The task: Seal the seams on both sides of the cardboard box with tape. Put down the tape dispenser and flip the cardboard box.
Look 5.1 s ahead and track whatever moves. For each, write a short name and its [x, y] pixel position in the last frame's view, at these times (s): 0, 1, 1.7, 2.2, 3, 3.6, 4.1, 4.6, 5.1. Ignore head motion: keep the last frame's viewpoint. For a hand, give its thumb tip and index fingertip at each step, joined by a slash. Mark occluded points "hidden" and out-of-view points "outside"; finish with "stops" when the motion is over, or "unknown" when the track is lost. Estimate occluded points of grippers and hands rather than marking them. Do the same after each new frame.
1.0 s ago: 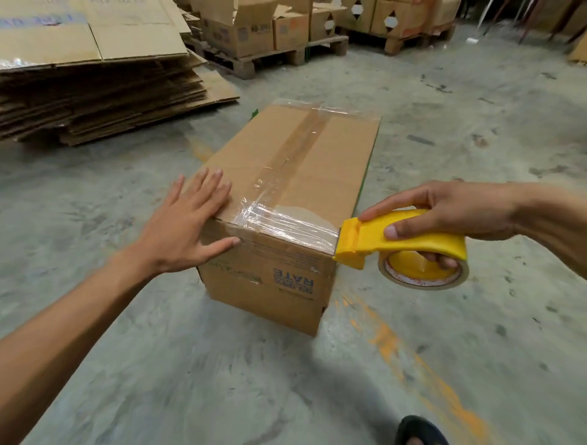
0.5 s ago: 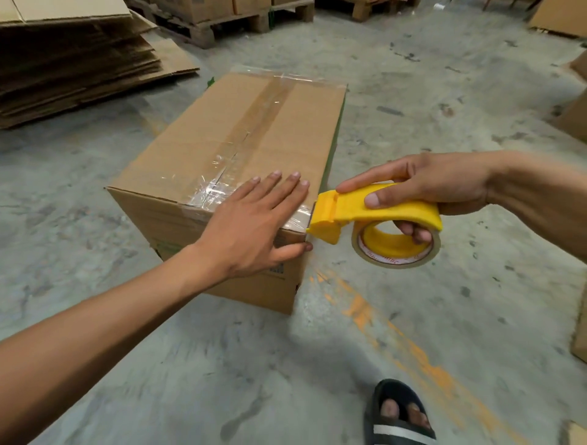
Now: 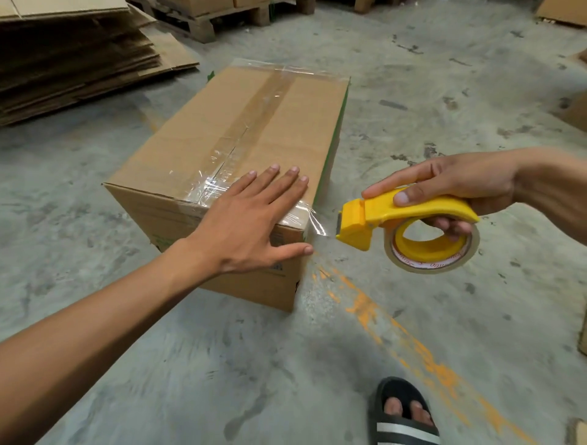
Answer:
brown cardboard box with green stripe: [237, 174] [239, 175] [217, 185] [204, 180] [180, 215] [120, 150] [134, 218] stops
yellow tape dispenser: [413, 228] hidden [251, 361] [256, 383] hidden hidden hidden hidden hidden
left hand: [311, 245]/[303, 176] [307, 214]/[297, 175] [180, 228]/[200, 190] [123, 229]/[140, 194] outside outside outside outside outside

